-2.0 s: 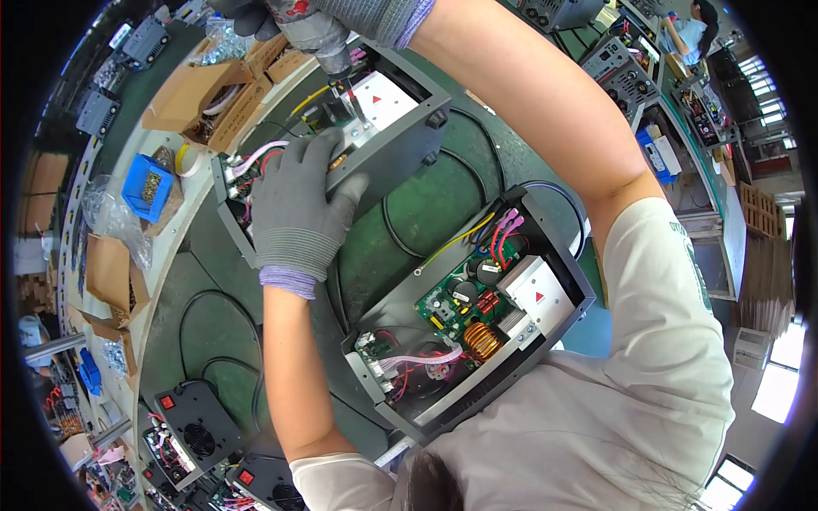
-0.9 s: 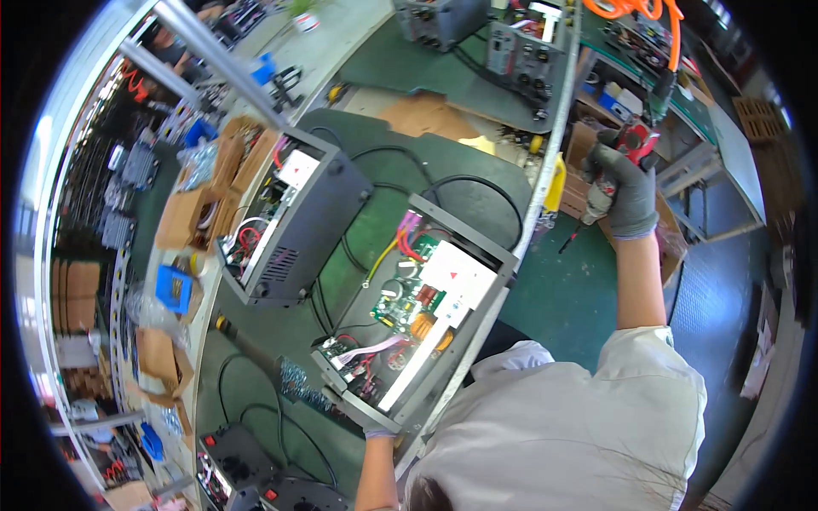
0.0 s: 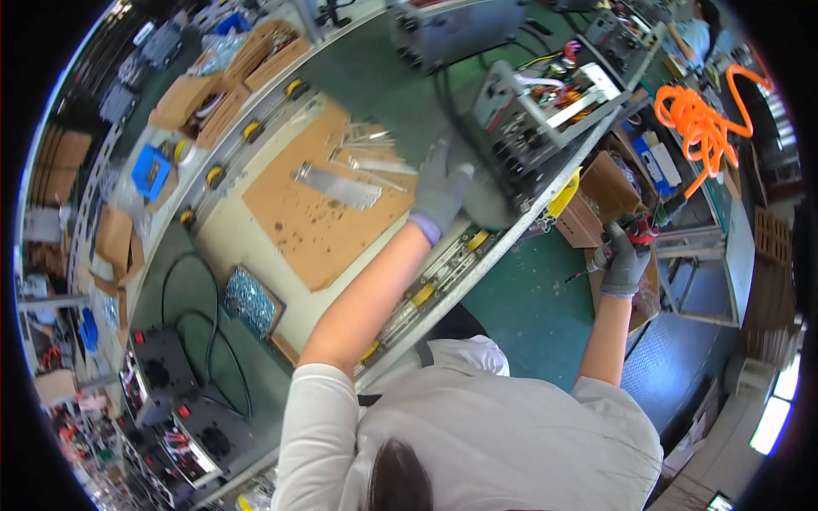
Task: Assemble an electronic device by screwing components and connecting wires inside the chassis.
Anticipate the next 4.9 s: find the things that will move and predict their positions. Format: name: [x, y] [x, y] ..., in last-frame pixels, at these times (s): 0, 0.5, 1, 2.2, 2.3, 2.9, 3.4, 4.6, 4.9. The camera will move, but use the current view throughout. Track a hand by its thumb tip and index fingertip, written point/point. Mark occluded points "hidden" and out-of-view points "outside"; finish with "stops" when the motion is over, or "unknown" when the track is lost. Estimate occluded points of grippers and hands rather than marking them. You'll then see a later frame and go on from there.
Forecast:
red pneumatic screwdriver: [626, 239] [588, 211] [565, 221] [540, 241] stops
green conveyor pallet: [428, 102] [482, 80] stops
open gray device chassis: [460, 26] hidden hidden [494, 5] stops
open gray device chassis: [550, 109] [563, 71] stops
green conveyor pallet: [204, 345] [204, 345] [210, 351] [269, 296] [292, 270] [290, 283] stops
open gray device chassis: [156, 373] [156, 373] [158, 385] [182, 316] [199, 281] [230, 263] stops
open gray device chassis: [202, 441] [202, 441] [209, 456] [268, 389] [298, 355] [312, 333] [335, 324] [357, 339] [370, 334]
white ribbon cable: hidden hidden hidden [293, 312] [293, 312] [293, 312] [293, 312] [221, 379] [250, 387]
twisted red-black wire with connector: hidden hidden hidden hidden hidden hidden [334, 286] [304, 310] [291, 340]
left hand: [463, 177]/[434, 150] [308, 323]/[292, 300] [269, 385]/[251, 367] [421, 266]/[396, 235] [450, 248]/[431, 217] [336, 409]/[328, 398] [313, 381]/[312, 395] [217, 354]/[237, 330] [262, 350]/[256, 343]
right hand: [611, 225]/[621, 211] [577, 205]/[589, 184] [554, 218]/[563, 205] [430, 265]/[405, 249] [452, 234]/[438, 216] [472, 151]/[458, 135] [403, 324]/[419, 304] [306, 321]/[322, 301] [298, 360]/[298, 346]

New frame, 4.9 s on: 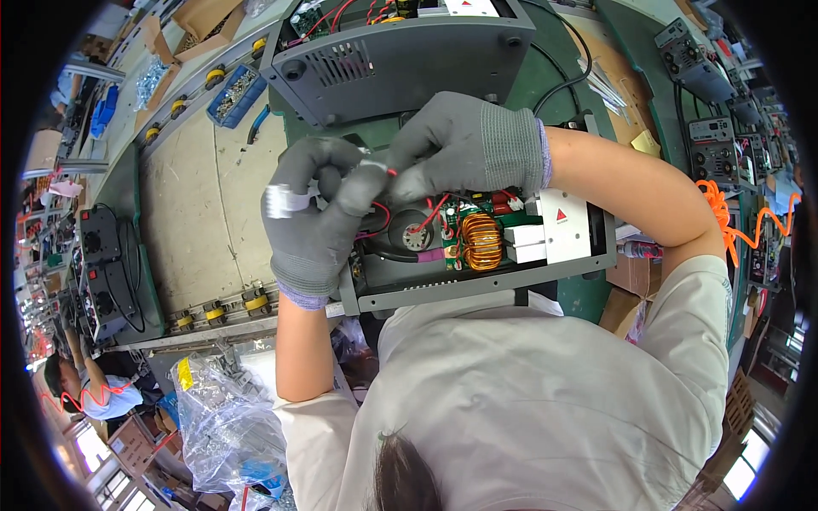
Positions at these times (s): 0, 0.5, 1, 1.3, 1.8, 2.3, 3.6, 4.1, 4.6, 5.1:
white ribbon cable: [300, 201] [292, 196] [293, 192] [294, 185] [295, 173] [317, 204] [297, 186] [278, 192] [286, 196] [294, 185]
red wire with white connector: [436, 210] [436, 210] [436, 210] [436, 210] [436, 210] [436, 210] [361, 203] [392, 165] [387, 213] [387, 218]
twisted red-black wire with connector: [394, 174] hidden hidden hidden hidden [412, 207] stops
left hand: [356, 163]/[347, 153] [321, 149]/[327, 129] [313, 148]/[321, 115] [315, 145]/[330, 111] [321, 134]/[336, 104] [344, 157]/[350, 132] [333, 178]/[354, 161] [271, 190]/[326, 152] [242, 196]/[301, 144] [258, 169]/[325, 119]
right hand: [392, 200]/[389, 187] [417, 193]/[435, 184] [415, 212]/[407, 197] [415, 212]/[409, 200] [405, 210]/[399, 198] [445, 123]/[430, 103] [424, 176]/[412, 171] [369, 149]/[358, 158] [404, 204]/[406, 193] [402, 208]/[408, 196]

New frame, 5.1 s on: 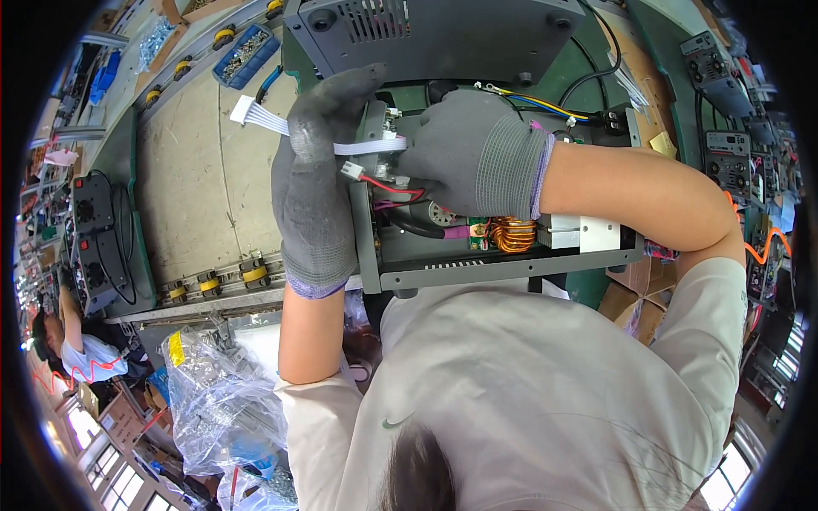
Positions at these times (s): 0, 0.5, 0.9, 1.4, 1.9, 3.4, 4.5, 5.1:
white ribbon cable: [320, 141] [328, 132] [334, 126] [323, 133] [317, 147] [338, 131] [343, 99] [354, 105]
red wire with white connector: [412, 189] [413, 187] [410, 183] [437, 174] [474, 162] stops
short red-black lead with connector: [387, 188] [387, 188] [387, 188] [392, 186] [426, 182] [413, 165] [418, 157] [418, 157]
left hand: [283, 116]/[358, 73] [314, 100]/[381, 73] [327, 94]/[391, 70] [285, 108]/[361, 67] [280, 144]/[338, 101] [310, 95]/[363, 66] [367, 72]/[392, 70] [356, 76]/[384, 107]
right hand: [429, 180]/[434, 168] [437, 188]/[434, 175] [432, 180]/[434, 167] [433, 196]/[422, 175] [418, 152]/[415, 147] [411, 121]/[425, 111] [497, 147]/[488, 135] [482, 153]/[465, 143]

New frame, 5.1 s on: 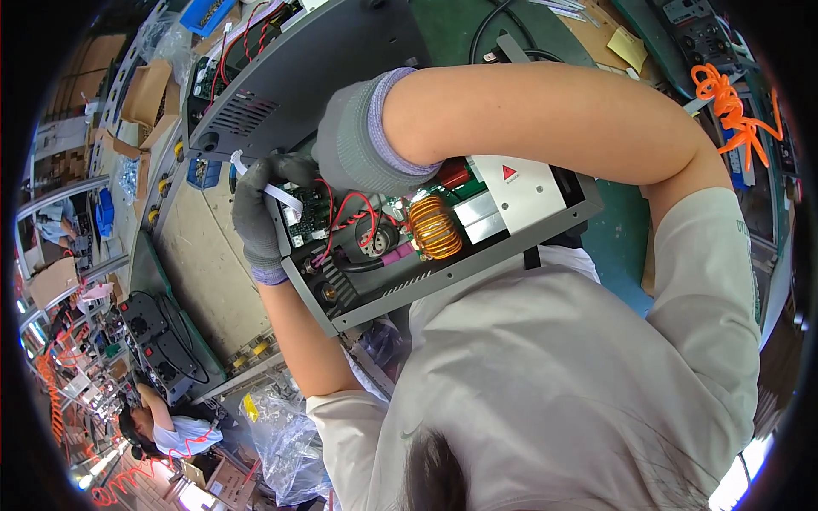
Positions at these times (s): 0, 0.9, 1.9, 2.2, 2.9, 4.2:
white ribbon cable: [271, 190] [237, 227] [325, 251] [314, 265] [263, 287] [263, 284]
left hand: [259, 168]/[294, 176] [247, 200]/[280, 170] [352, 215]/[327, 230] [343, 221]/[325, 236] [292, 222]/[281, 209] [264, 224]/[278, 205]
right hand: [393, 169]/[380, 165] [399, 140]/[401, 120] [267, 180]/[265, 184] [297, 162]/[345, 129] [314, 225]/[327, 216] [316, 238]/[337, 217]

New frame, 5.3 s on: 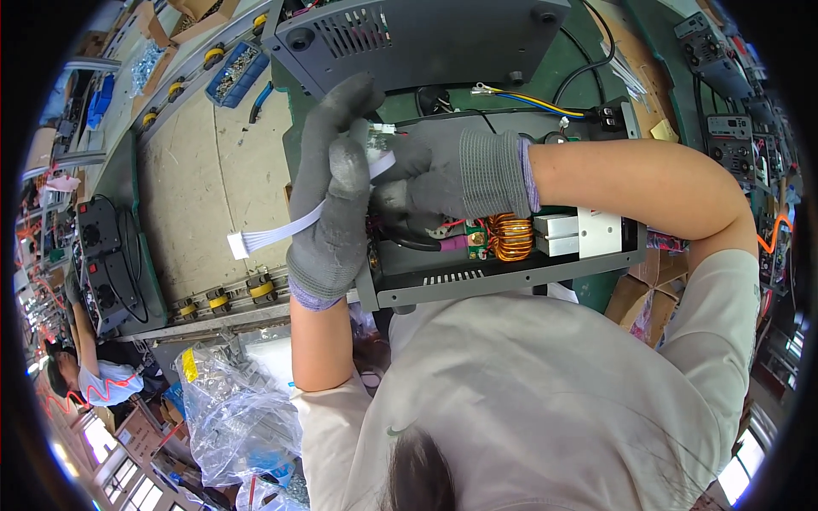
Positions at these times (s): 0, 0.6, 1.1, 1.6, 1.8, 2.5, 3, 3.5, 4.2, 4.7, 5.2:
open gray device chassis: [498, 211] [498, 211] [498, 211] [498, 211] [498, 211] [557, 194] [556, 185] [538, 186] [520, 191] stops
white ribbon cable: [314, 216] [310, 216] [425, 126] [420, 130] [390, 156] [422, 213] hidden hidden hidden hidden hidden
left hand: [349, 145]/[353, 82] [345, 148]/[359, 86] [426, 169]/[398, 111] [439, 141]/[398, 128] [419, 119]/[383, 114] [457, 203]/[436, 199] [449, 200]/[423, 191] [447, 204]/[432, 193] [448, 210]/[444, 190] [443, 201]/[425, 195] [446, 205]/[425, 193]
right hand: [383, 204]/[409, 212] [378, 197]/[395, 191] [481, 153]/[455, 130] [475, 140]/[443, 107] [460, 167]/[477, 138] [605, 178]/[583, 124] [611, 172]/[590, 125] [627, 176]/[610, 132] [631, 171]/[607, 125] [634, 173]/[603, 124] [633, 171]/[601, 125]

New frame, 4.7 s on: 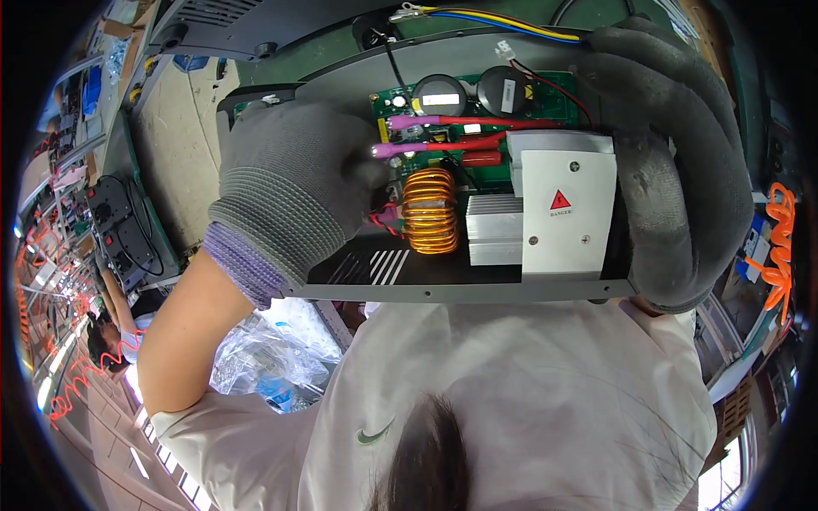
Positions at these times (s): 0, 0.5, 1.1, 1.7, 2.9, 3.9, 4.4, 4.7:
open gray device chassis: [435, 172] [441, 165] [447, 158] [444, 165] [420, 183] stops
left hand: [368, 165]/[349, 156] [371, 169]/[350, 154] [380, 170]/[351, 166] [361, 134]/[350, 115] [204, 152]/[178, 121] [233, 119]/[224, 69] [235, 120]/[235, 69] [232, 119]/[233, 68]
right hand: [651, 166]/[603, 58] [652, 160]/[603, 60] [657, 153]/[616, 58] [607, 135]/[579, 55] [233, 146]/[247, 117] [299, 89]/[308, 67] [306, 84]/[313, 68] [289, 102]/[308, 76]

